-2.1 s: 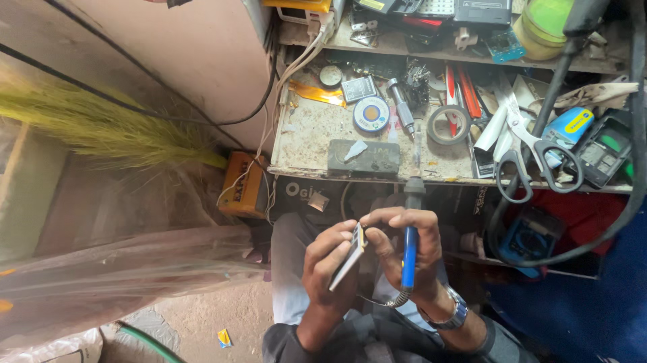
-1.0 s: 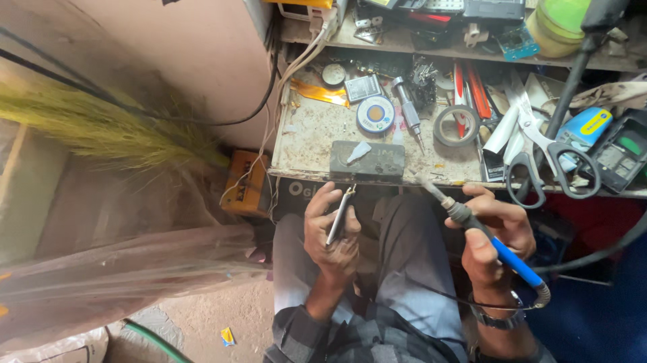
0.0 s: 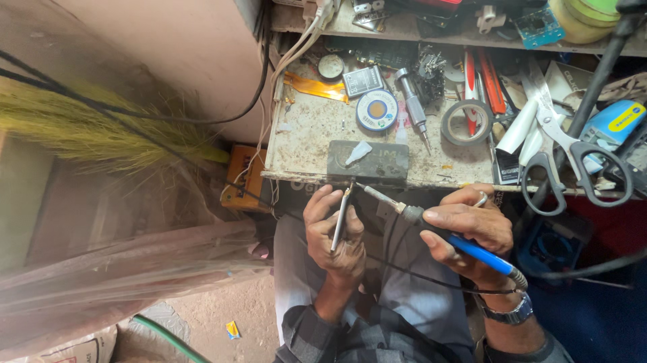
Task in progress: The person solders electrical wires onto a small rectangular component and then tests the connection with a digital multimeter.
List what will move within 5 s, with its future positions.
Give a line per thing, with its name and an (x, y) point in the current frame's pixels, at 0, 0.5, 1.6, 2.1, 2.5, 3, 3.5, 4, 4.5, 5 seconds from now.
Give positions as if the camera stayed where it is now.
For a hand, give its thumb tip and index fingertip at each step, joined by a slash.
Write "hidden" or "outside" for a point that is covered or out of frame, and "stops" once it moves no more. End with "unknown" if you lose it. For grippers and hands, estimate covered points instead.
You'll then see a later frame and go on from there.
right hand: (422, 235)/(430, 220) (413, 235)/(419, 219) (416, 234)/(421, 220) (415, 234)/(419, 222) (413, 233)/(415, 221) (417, 236)/(421, 222) (412, 236)/(414, 224) (417, 234)/(420, 224) (414, 234)/(416, 224) (418, 235)/(421, 225)

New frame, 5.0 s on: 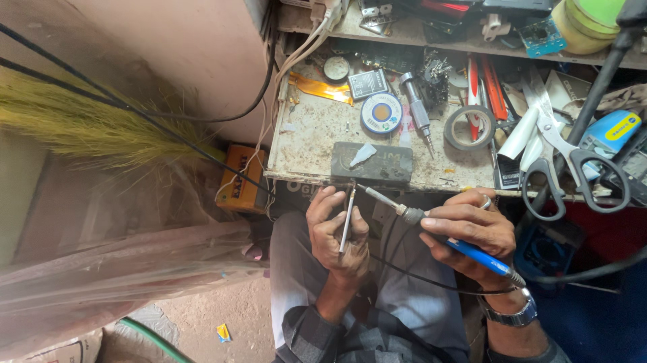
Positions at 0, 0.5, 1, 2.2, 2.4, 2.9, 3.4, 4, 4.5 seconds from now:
blue-handled soldering iron: (434, 228) (433, 227) (435, 229) (501, 164) (477, 126) (405, 96) (448, 114) (465, 164) (455, 161)
right hand: (421, 236)/(425, 226) (420, 235)/(424, 224) (420, 237)/(427, 223) (498, 168)/(488, 149) (460, 147)/(450, 126) (398, 130)/(391, 105) (422, 145)/(428, 104) (455, 159)/(453, 143) (445, 158)/(445, 141)

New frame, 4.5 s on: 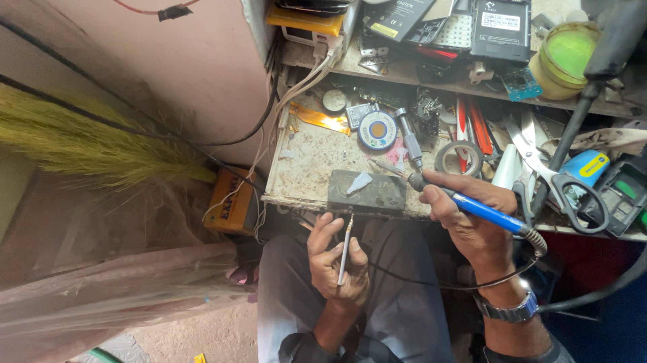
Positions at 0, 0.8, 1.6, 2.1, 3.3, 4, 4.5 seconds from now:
blue-handled soldering iron: (440, 192) (468, 227) (436, 251) stops
right hand: (430, 189)/(431, 172) (460, 227)/(461, 207) (418, 257)/(426, 239) stops

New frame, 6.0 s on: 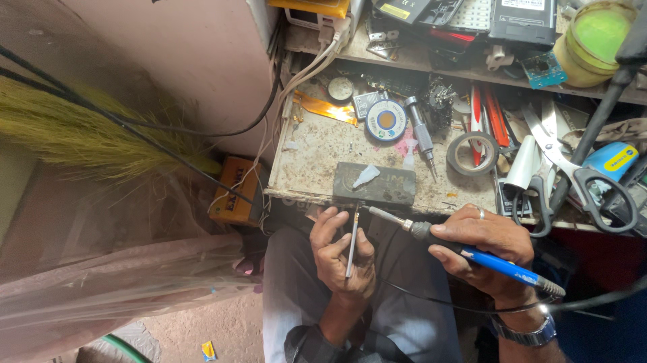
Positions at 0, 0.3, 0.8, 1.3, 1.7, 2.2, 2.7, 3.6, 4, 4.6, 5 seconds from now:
blue-handled soldering iron: (448, 242) (448, 242) (449, 242) (456, 244) (466, 243) (467, 242) (467, 237) (456, 237) (437, 218) (366, 223) (360, 221)
flat rectangular phone battery: (353, 245) (353, 245) (353, 245) (353, 244) (353, 244) (351, 244) (350, 241) (344, 244) (340, 243) stops
left hand: (362, 229)/(348, 237) (362, 229)/(348, 238) (362, 229)/(348, 238) (363, 229)/(348, 237) (362, 228)/(348, 236) (362, 229)/(346, 237) (359, 226)/(346, 234) (355, 231)/(344, 226) (352, 231)/(341, 221) stops
right hand: (427, 249)/(435, 229) (429, 249)/(437, 229) (429, 249)/(437, 229) (441, 250)/(449, 230) (452, 248)/(458, 226) (458, 246)/(458, 225) (461, 254)/(456, 225) (449, 255)/(444, 225) (420, 233)/(421, 216) (362, 238)/(352, 232) (359, 232)/(351, 234)

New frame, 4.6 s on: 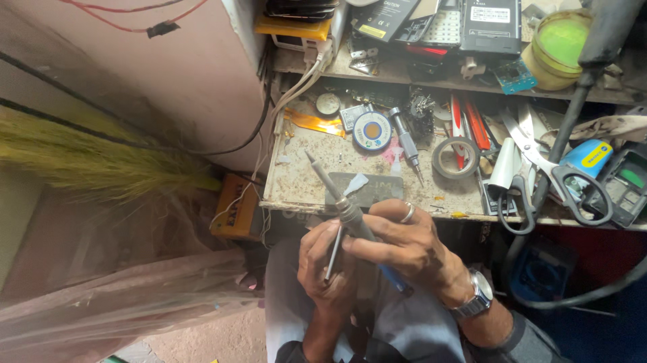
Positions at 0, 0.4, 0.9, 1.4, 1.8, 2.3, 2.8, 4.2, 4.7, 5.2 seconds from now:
blue-handled soldering iron: (360, 229) (354, 228) (392, 223) (363, 232) (379, 202) (378, 203) (377, 180) (395, 202) (408, 243) (409, 252)
flat rectangular phone battery: (334, 252) (334, 253) (337, 249) (333, 255) (337, 250) (333, 250) (330, 247) (332, 255) (339, 288) (344, 296)
left hand: (358, 243)/(336, 228) (354, 242)/(336, 229) (351, 242)/(338, 225) (349, 238)/(338, 225) (351, 245)/(339, 224) (349, 241)/(332, 220) (343, 242)/(328, 221) (343, 254)/(321, 228) (354, 291)/(333, 257) (360, 300)/(336, 264)
right hand: (357, 244)/(346, 238) (354, 239)/(346, 240) (372, 236)/(384, 235) (365, 245)/(357, 245) (356, 226)/(368, 210) (358, 216)/(370, 204) (367, 213)/(368, 182) (370, 229)/(388, 206) (377, 266)/(400, 236) (375, 274)/(403, 245)

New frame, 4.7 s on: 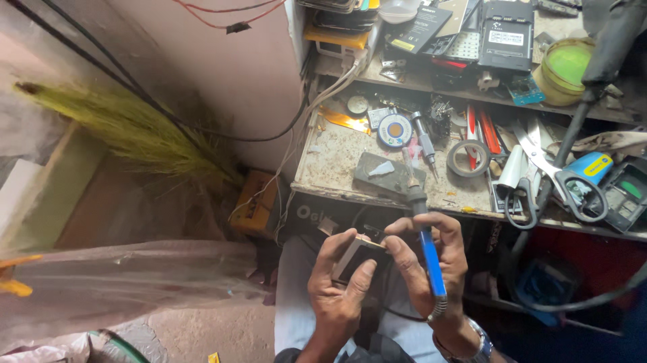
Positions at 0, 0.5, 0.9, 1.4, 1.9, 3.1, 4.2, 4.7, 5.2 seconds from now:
blue-handled soldering iron: (423, 224) (423, 232) (427, 233) (434, 241) (433, 275) (441, 248) stops
flat rectangular phone battery: (357, 261) (361, 268) (360, 267) (371, 270) (373, 270) (381, 271) stops
left hand: (370, 266)/(353, 234) (375, 274)/(355, 240) (374, 276)/(349, 229) (375, 292)/(343, 249) (375, 276)/(360, 256) (380, 271)/(379, 263) (378, 267)/(381, 257) (372, 272)/(366, 256) (375, 266)/(367, 260)
right hand: (392, 243)/(416, 217) (391, 251)/(418, 225) (390, 254)/(422, 224) (396, 261)/(430, 237) (390, 289)/(426, 280) (407, 266)/(439, 255) (411, 260)/(439, 249) stops

